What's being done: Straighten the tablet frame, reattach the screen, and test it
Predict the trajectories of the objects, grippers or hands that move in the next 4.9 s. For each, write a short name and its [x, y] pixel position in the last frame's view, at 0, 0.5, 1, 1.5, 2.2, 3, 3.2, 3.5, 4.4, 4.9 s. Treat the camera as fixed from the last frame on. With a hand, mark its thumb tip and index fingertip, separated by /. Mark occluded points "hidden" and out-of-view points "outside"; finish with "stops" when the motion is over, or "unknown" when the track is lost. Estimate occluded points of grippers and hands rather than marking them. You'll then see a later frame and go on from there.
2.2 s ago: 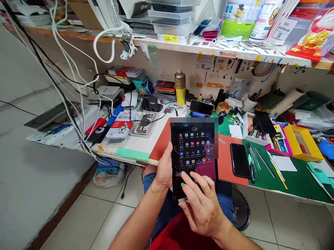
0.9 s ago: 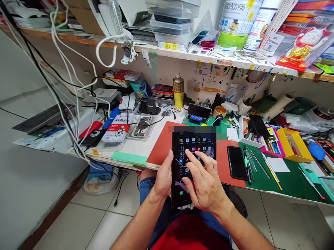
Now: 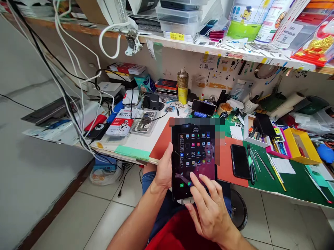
black tablet with cracked screen: [194, 161] [195, 162] [196, 163] [196, 162] [201, 168] [197, 163] stops
left hand: [174, 142]/[189, 137] [176, 142]/[192, 138] [176, 143]/[192, 139] [176, 143]/[191, 141] [179, 147]/[191, 142] [177, 143]/[194, 139] stops
right hand: [192, 200]/[190, 189] [193, 205]/[190, 195] [185, 205]/[182, 191] [184, 204]/[182, 190] [190, 174]/[191, 161] [208, 201]/[202, 194] [206, 202]/[199, 196] [206, 204]/[199, 198] [197, 199]/[193, 187] [183, 203]/[181, 190]

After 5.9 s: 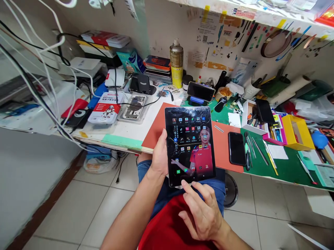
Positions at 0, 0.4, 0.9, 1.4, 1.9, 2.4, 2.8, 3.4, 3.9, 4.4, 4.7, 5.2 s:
black tablet with cracked screen: [190, 145] [185, 153] [183, 172] [182, 171] [180, 170] [189, 173] [190, 176] [192, 179] [194, 179] [176, 158] [183, 166] [189, 174]
left hand: [167, 129]/[182, 123] [165, 138]/[176, 133] [164, 156]/[168, 144] [162, 158]/[159, 147] [159, 163]/[154, 152] [170, 165]/[168, 153] [172, 160]/[176, 152] [172, 154]/[188, 149] [173, 154]/[190, 150] [156, 139]/[174, 136] [166, 149]/[178, 148] [170, 156]/[177, 153]
right hand: [187, 210]/[184, 196] [227, 163]/[226, 152] [219, 128]/[217, 121] [215, 126]/[214, 119] [217, 132]/[213, 121] [224, 123]/[202, 122] [224, 120]/[197, 121] [231, 124]/[200, 122] [236, 125]/[205, 120] [201, 200]/[190, 194] [207, 137]/[202, 124] [195, 128]/[184, 118]

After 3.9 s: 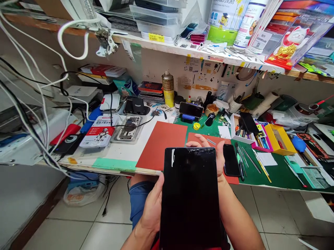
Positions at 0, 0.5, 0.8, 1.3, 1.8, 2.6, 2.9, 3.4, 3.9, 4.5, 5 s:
black tablet with cracked screen: [190, 197] [172, 176] [179, 185] [185, 192] [187, 190] [188, 191] [188, 191] [187, 189] stops
left hand: [169, 173]/[184, 166] [152, 159]/[168, 154] [162, 168]/[173, 166] [166, 175]/[172, 171] [169, 171]/[178, 169] [165, 171]/[170, 162] [164, 172]/[172, 164] [165, 170]/[174, 164] [164, 170]/[176, 165] [163, 171]/[175, 166] [160, 170]/[172, 162]
right hand: [223, 139]/[196, 136] [199, 219]/[187, 214] [198, 153]/[193, 142] [187, 146]/[177, 138] [186, 143]/[176, 134] [187, 141]/[176, 135] [187, 142]/[176, 134] [186, 139]/[176, 130] [186, 139]/[177, 130] [185, 141]/[177, 132] [183, 143]/[174, 133]

